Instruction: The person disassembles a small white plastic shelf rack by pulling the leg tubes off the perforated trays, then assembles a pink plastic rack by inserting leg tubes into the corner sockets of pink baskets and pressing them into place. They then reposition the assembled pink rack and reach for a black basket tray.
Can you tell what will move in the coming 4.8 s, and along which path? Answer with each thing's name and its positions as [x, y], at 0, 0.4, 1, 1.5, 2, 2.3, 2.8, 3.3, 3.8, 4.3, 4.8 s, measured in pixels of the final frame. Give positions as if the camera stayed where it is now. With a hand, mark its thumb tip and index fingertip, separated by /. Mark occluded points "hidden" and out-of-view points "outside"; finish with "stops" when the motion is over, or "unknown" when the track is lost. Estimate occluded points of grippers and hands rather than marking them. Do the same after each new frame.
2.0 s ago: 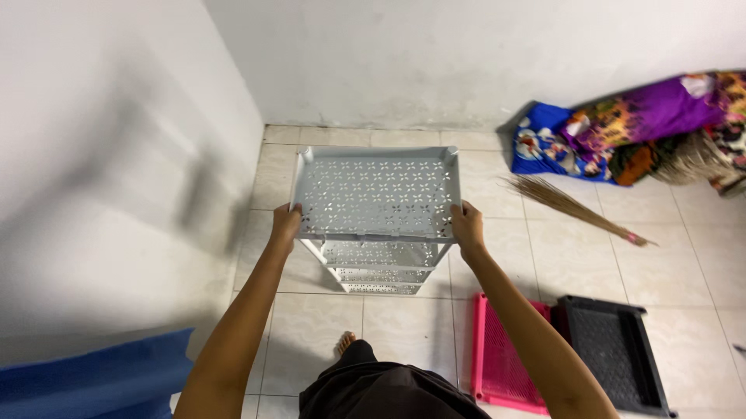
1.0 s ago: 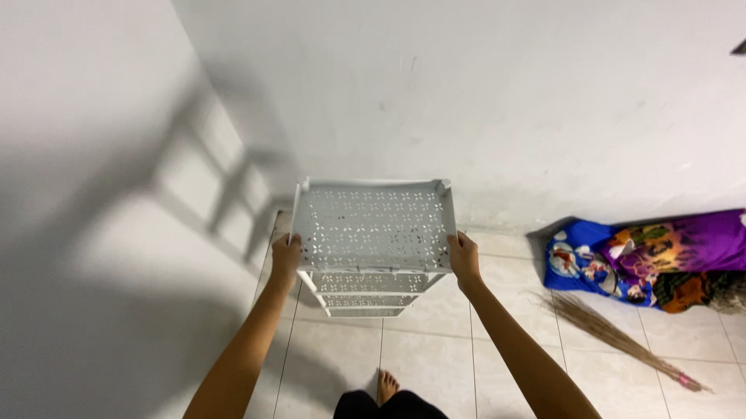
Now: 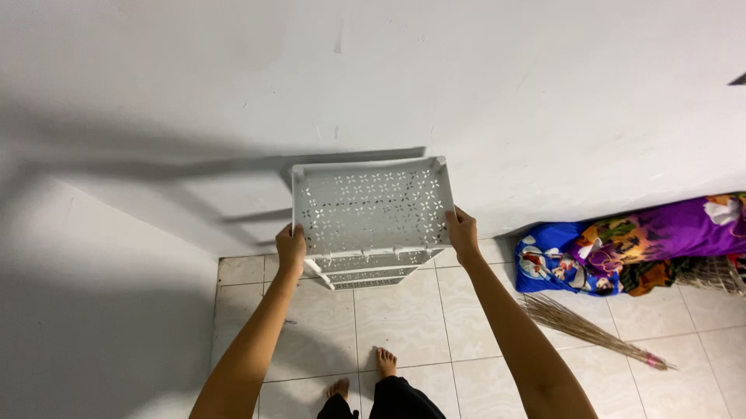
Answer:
white plastic shelf rack: [371, 219] [356, 227] [359, 228] [362, 220] [377, 225] [374, 225] [374, 219] [437, 260] [431, 261] [415, 236] [357, 252]
left hand: [300, 221]/[308, 225] [284, 229]/[290, 230] [291, 226]/[290, 231] [289, 216]/[293, 224] [308, 230]/[305, 230] [306, 226]/[287, 205] [298, 214]/[295, 194] [363, 215]/[365, 196] [390, 215]/[365, 181] [374, 244]/[372, 250] [324, 211]/[317, 208]
right hand: [447, 209]/[444, 203] [432, 220]/[431, 208] [428, 228]/[434, 219] [439, 215]/[436, 219] [450, 224]/[463, 219] [445, 221]/[463, 188] [450, 219]/[467, 183] [514, 295]/[542, 271] [474, 248]/[478, 243] [456, 251]/[461, 246] [436, 242]/[455, 224]

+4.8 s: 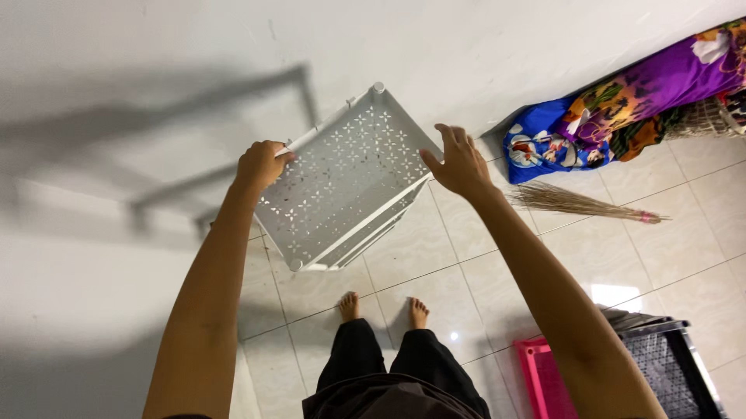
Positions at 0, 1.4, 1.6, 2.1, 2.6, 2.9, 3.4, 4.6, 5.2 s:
white plastic shelf rack: [344, 183] [330, 158] [333, 157] [339, 153] [317, 164] stops
left hand: [298, 150]/[291, 148] [246, 162]/[233, 161] [254, 168]/[238, 164] [253, 162]/[243, 147] [246, 155]/[209, 138] [272, 159]/[245, 134] [300, 159]/[286, 128] [426, 282]/[405, 248] [400, 326]/[369, 299]
right hand: [421, 152]/[437, 128] [401, 133]/[410, 123] [410, 130]/[419, 118] [411, 124]/[408, 122] [398, 118]/[415, 81] [389, 131]/[394, 111] [389, 139]/[400, 105] [430, 283]/[461, 252] [392, 331]/[417, 293]

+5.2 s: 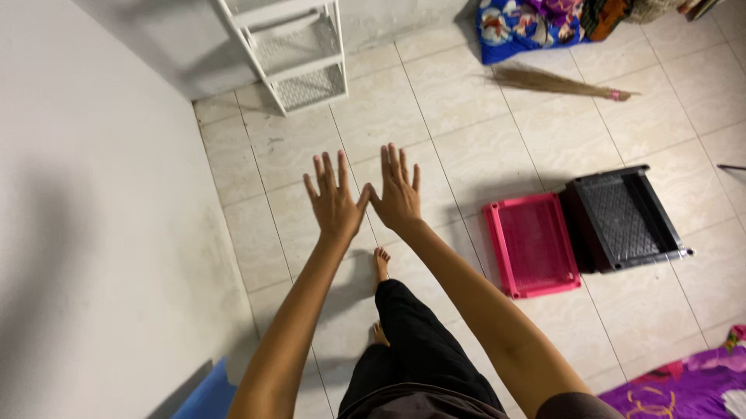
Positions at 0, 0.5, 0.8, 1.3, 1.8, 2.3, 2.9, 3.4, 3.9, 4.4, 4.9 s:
pink basket tray with short feet: [533, 244] [533, 244] [533, 244] [533, 244] [515, 246] [494, 238] [478, 229] [490, 225] [434, 219] [373, 236] [412, 235]
left hand: [370, 186]/[339, 152] [411, 236]/[385, 202] [470, 249]/[458, 210] [483, 243]/[487, 209] [472, 194]/[490, 169] [415, 220]/[408, 201] [395, 217]/[393, 199] [373, 174]/[374, 179] [328, 199]/[329, 187] [296, 260]/[289, 249] [344, 249]/[334, 236]
right hand: [362, 184]/[384, 142] [408, 236]/[431, 198] [477, 254]/[501, 219] [500, 254]/[523, 228] [527, 265]/[545, 241] [509, 231]/[516, 202] [526, 227]/[544, 218] [584, 160]/[577, 165] [498, 169]/[492, 166] [410, 193]/[414, 177] [464, 215]/[477, 198]

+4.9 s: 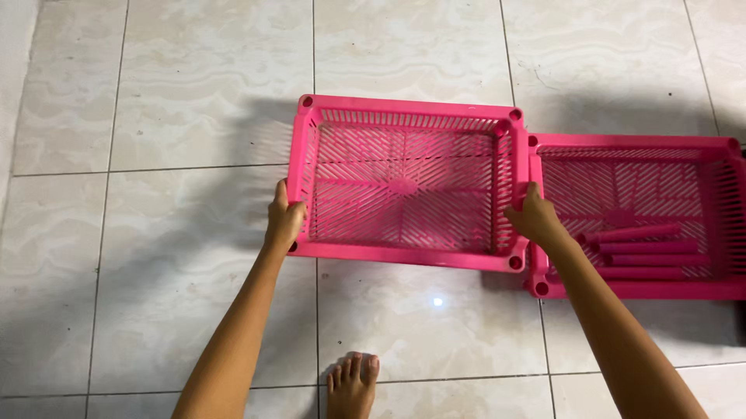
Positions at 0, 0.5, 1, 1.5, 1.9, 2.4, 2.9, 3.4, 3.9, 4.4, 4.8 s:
pink basket tray with short feet: [404, 184] [407, 191] [401, 191] [373, 183] [373, 183] [373, 183] [372, 181] [347, 184] [328, 187] [361, 182] [360, 183]
pink leg tube: [633, 233] [633, 233] [633, 233] [633, 233] [638, 237] [642, 239] [628, 226] [541, 233] [494, 227] [568, 249] [539, 260]
left hand: [302, 203]/[295, 182] [315, 192]/[302, 182] [313, 202]/[296, 189] [378, 201]/[359, 159] [488, 259]/[505, 212] [454, 267]/[463, 221] [465, 265]/[472, 221] [432, 263]/[434, 251] [405, 262]/[409, 248] [449, 286]/[457, 250] [457, 282]/[468, 250]
right hand: [501, 204]/[529, 184] [514, 182]/[538, 152] [519, 187]/[542, 153] [481, 194]/[507, 152] [584, 246]/[577, 207] [549, 275]/[550, 249] [539, 269]/[538, 246] [455, 269]/[438, 246] [494, 197]/[502, 175] [537, 231]/[535, 277] [531, 241]/[529, 284]

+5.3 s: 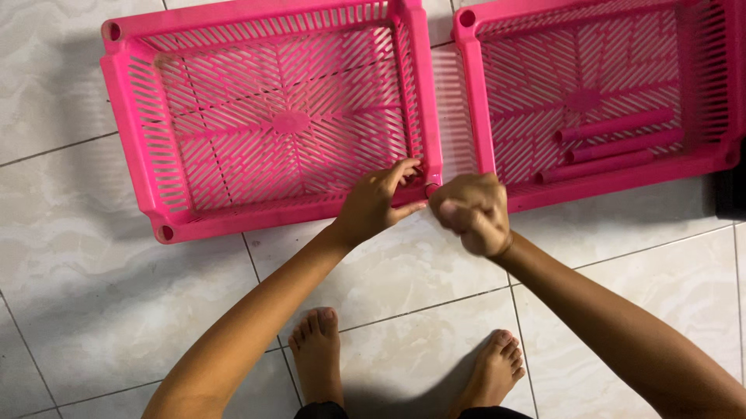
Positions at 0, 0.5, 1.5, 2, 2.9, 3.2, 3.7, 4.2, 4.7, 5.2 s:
pink basket tray with short feet: [282, 121] [286, 112] [354, 7] [325, 29] [275, 27] [275, 27] [297, 22] [316, 21] [319, 28] [318, 37]
pink leg tube: [446, 204] [445, 198] [203, 158] stops
pink leg tube: [614, 126] [614, 126] [614, 126] [614, 126] [579, 132] [560, 118] [571, 76] [479, 103] [452, 120] [469, 124]
left hand: [426, 208]/[417, 161] [443, 179]/[416, 135] [333, 157]/[329, 132] [291, 156]/[203, 155] [477, 151]/[504, 121] [478, 161]/[489, 132] [404, 161]/[399, 112] [368, 150]/[381, 125] [376, 157]/[388, 134] [377, 173]/[388, 150]
right hand: [453, 197]/[460, 220] [450, 175]/[448, 204] [454, 118]/[456, 84] [387, 153]/[396, 132] [535, 122]/[567, 98] [499, 122]/[542, 116] [513, 44]/[510, 87] [432, 78]/[452, 116] [424, 104]/[446, 128] [443, 119]/[462, 141]

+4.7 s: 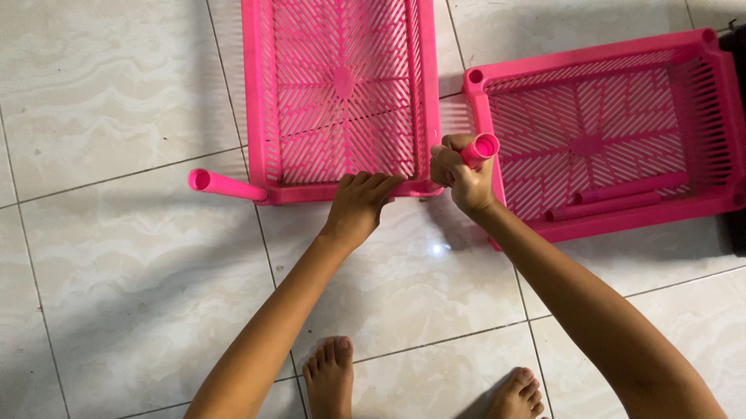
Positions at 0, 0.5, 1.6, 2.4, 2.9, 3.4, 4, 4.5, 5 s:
pink basket tray with short feet: [343, 84] [341, 91] [346, 81] [310, 93] [346, 109] [325, 121] [367, 133] [379, 107] [361, 123]
pink slotted basket tray: [594, 142] [594, 142] [594, 142] [594, 142] [594, 142] [594, 142] [582, 116] [580, 95] [580, 95]
pink leg tube: [464, 161] [478, 156] [446, 177] outside stops
left hand: [391, 197]/[403, 176] [392, 213]/[403, 190] [429, 204]/[415, 179] [251, 174]/[197, 187] [329, 151]/[266, 147] [281, 164]/[242, 146] [307, 157]/[277, 126] [317, 139]/[289, 113] [352, 145]/[320, 103]
right hand: [437, 149]/[458, 171] [455, 162]/[474, 183] [419, 169]/[425, 178] [401, 154]/[399, 134] [409, 145]/[407, 108] [419, 135]/[432, 133] [481, 137]/[504, 75] [469, 139]/[488, 83] [519, 107]/[529, 75]

